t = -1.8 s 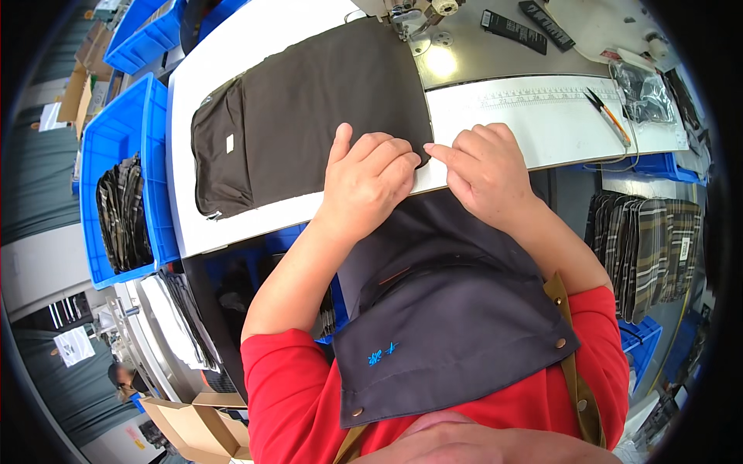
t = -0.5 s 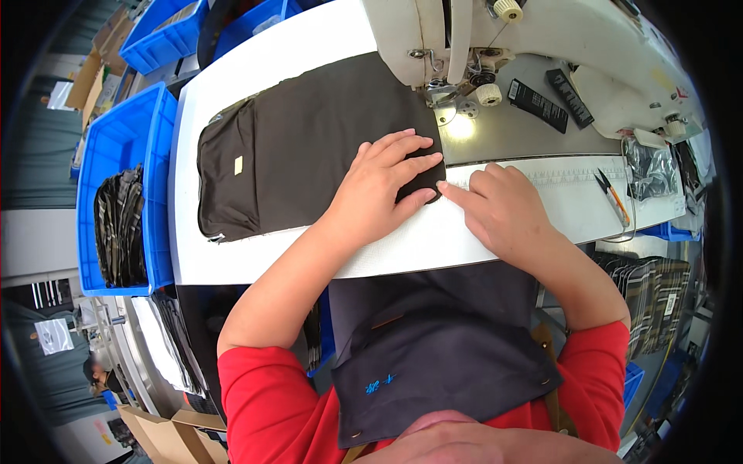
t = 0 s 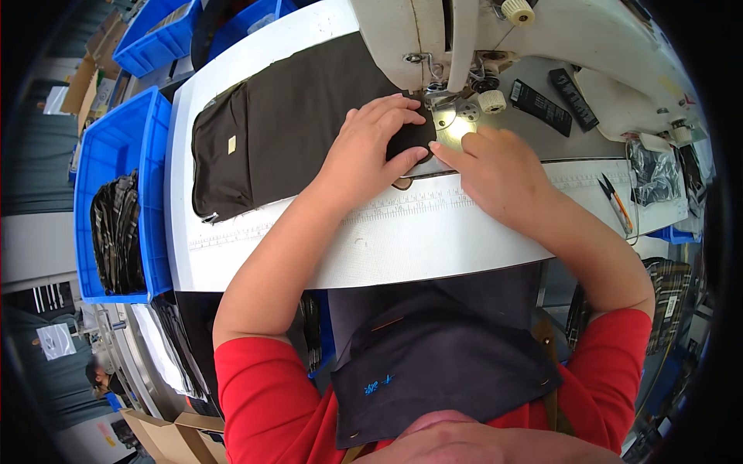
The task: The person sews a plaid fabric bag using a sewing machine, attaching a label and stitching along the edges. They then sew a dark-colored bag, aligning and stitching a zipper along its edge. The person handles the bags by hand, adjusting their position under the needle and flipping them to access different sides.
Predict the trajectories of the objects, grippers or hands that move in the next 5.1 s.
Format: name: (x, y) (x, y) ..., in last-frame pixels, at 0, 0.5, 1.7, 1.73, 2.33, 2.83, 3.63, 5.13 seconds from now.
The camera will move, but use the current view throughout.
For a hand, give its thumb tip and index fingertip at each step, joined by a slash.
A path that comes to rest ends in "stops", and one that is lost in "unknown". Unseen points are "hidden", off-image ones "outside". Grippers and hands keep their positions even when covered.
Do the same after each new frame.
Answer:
dark zippered bag panel with plaid side: (304, 121) (304, 116) (312, 192) (311, 193) (329, 193) (358, 211) (357, 234) (353, 218)
left hand: (421, 152)/(420, 119) (400, 147)/(422, 134) (420, 147)/(425, 114) (418, 147)/(424, 115) (420, 158)/(425, 126) (372, 242)/(379, 200) (288, 298)/(291, 276) (404, 278)/(428, 262)
right hand: (468, 171)/(441, 149) (460, 155)/(445, 138) (459, 148)/(447, 132) (459, 148)/(447, 133) (464, 148)/(451, 135) (450, 308)/(449, 292) (432, 303)/(423, 300) (427, 340)/(443, 339)

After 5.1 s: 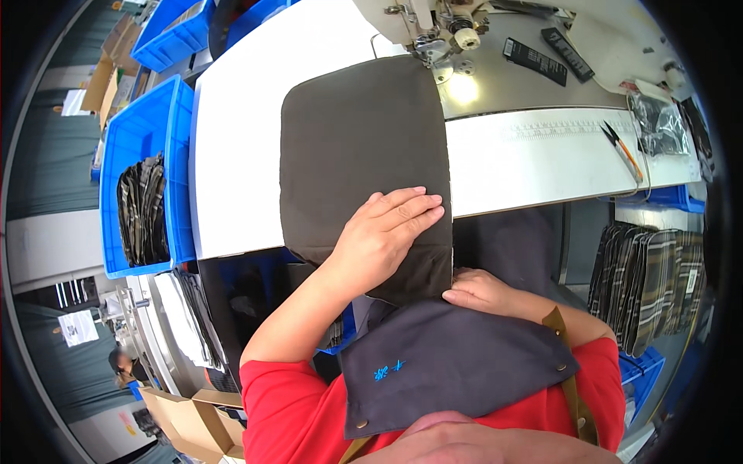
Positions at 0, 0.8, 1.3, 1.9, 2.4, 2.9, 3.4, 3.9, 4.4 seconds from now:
dark zippered bag panel with plaid side: (366, 174) (365, 153) (362, 131) (358, 104) (362, 111) (361, 113) (360, 113) (358, 108) (355, 90)
left hand: (416, 227)/(437, 209) (417, 173)/(439, 159) (412, 134)/(434, 120) (411, 91)/(421, 78) (423, 121)/(420, 98) (398, 98)/(408, 93) (413, 117)/(429, 104) (417, 118)/(432, 98) (406, 87)/(421, 73)
right hand: (443, 298)/(460, 300) (457, 266)/(476, 275) (465, 248)/(483, 258) (458, 228)/(431, 219) (470, 147)/(474, 143) (458, 131)/(456, 118) (457, 166)/(464, 149) (463, 171)/(459, 146) (460, 149)/(452, 118)

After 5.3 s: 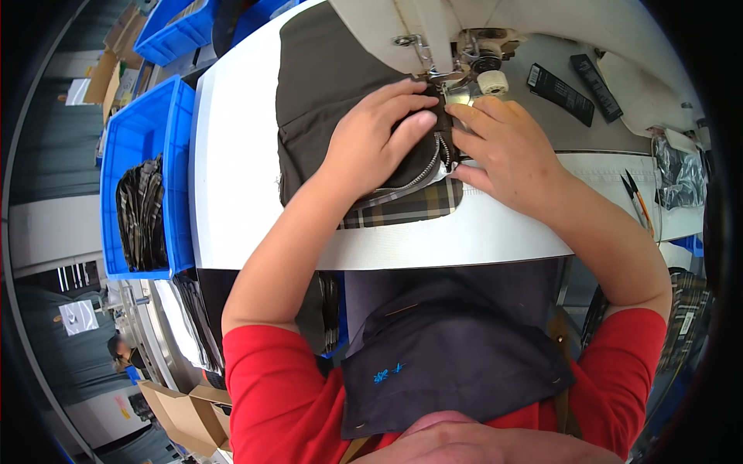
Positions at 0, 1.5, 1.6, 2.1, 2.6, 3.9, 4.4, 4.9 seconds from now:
dark zippered bag panel with plaid side: (354, 107) (361, 106) (359, 105) (353, 92) (350, 76) stops
left hand: (430, 126)/(428, 99) (419, 174)/(442, 143) (422, 175)/(444, 144) (420, 150)/(439, 121) (427, 132)/(435, 104) (400, 121)/(423, 105) (411, 129)/(410, 119) (407, 137)/(397, 124)
right hand: (460, 173)/(458, 138) (460, 198)/(463, 178) (463, 197)/(465, 179) (461, 190)/(455, 160) (459, 171)/(454, 143) (432, 137)/(433, 122) (435, 136)/(433, 122) (438, 139)/(435, 129)

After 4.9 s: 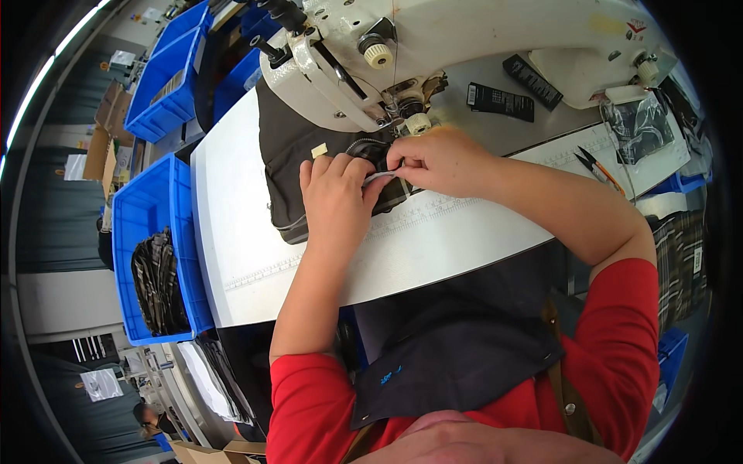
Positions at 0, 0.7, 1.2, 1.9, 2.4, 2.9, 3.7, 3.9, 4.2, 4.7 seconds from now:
left hand: (377, 181)/(365, 172) (389, 169)/(387, 162) (388, 159)/(382, 159) (387, 166)/(383, 156) (391, 182)/(394, 170) (392, 183)/(400, 169) (388, 169)/(395, 146) (388, 172)/(396, 142) (388, 173)/(400, 148) (389, 172)/(398, 149)
right hand: (403, 176)/(399, 168) (409, 162)/(418, 159) (408, 154)/(403, 149) (409, 157)/(411, 153) (435, 199)/(416, 183) (435, 205)/(418, 187) (436, 190)/(410, 168) (435, 188)/(412, 166) (438, 188)/(420, 173) (437, 186)/(420, 170)

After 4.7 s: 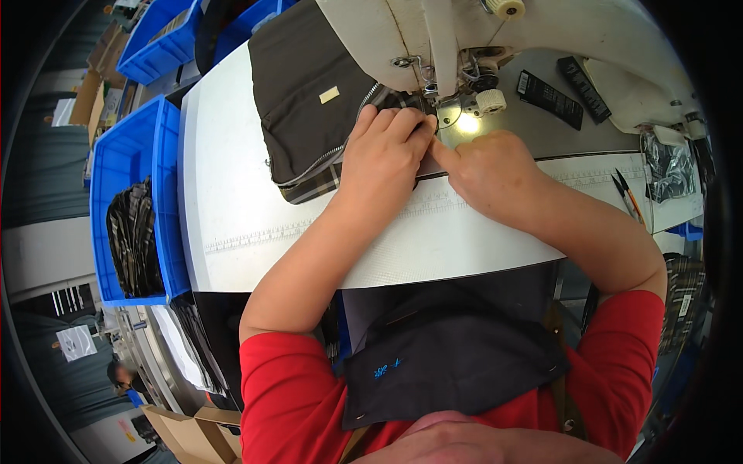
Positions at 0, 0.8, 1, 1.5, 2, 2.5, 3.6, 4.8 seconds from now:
dark zippered bag panel with plaid side: (325, 86) (322, 83) (322, 83) (322, 82) (313, 97) (306, 126) (312, 157) (324, 185)
left hand: (415, 145)/(431, 120) (403, 141)/(418, 130) (405, 141)/(421, 131) (390, 145)/(423, 129) (393, 145)/(427, 124) (410, 147)/(429, 117) (414, 140)/(421, 122) (424, 150)/(428, 133)
right hand: (463, 170)/(448, 148) (457, 167)/(435, 144) (459, 169)/(432, 144) (463, 158)/(446, 136) (467, 150)/(449, 129) (469, 144)/(446, 119) (461, 165)/(443, 150) (468, 172)/(443, 155)

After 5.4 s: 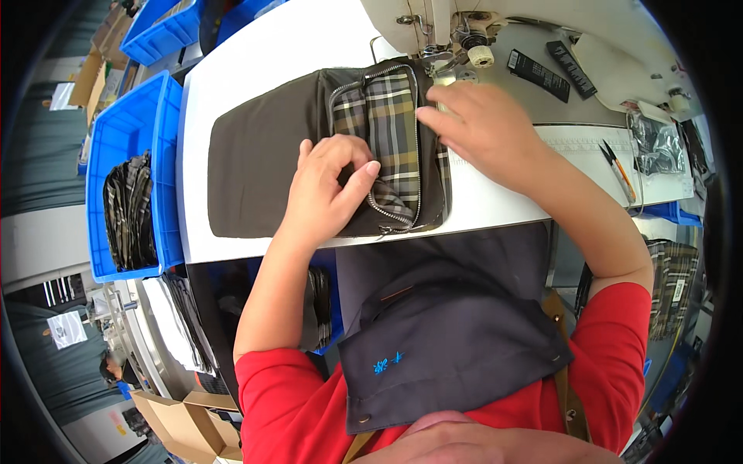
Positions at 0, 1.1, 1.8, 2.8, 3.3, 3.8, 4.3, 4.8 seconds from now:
dark zippered bag panel with plaid side: (323, 153) (318, 153) (322, 148) (330, 145) (332, 147) (327, 146) (322, 117) (321, 99)
left hand: (373, 170)/(364, 171) (414, 207)/(407, 143) (405, 167)/(404, 160) (411, 196)/(415, 189) (418, 198)/(422, 190) (422, 192)/(424, 184) (414, 150)/(423, 138) (418, 124)/(416, 113)
right hand: (449, 139)/(436, 124) (429, 175)/(425, 168) (435, 218)/(430, 170) (454, 222)/(458, 206) (454, 223)/(457, 204) (463, 215)/(457, 194) (456, 174)/(452, 161) (452, 146)/(445, 131)

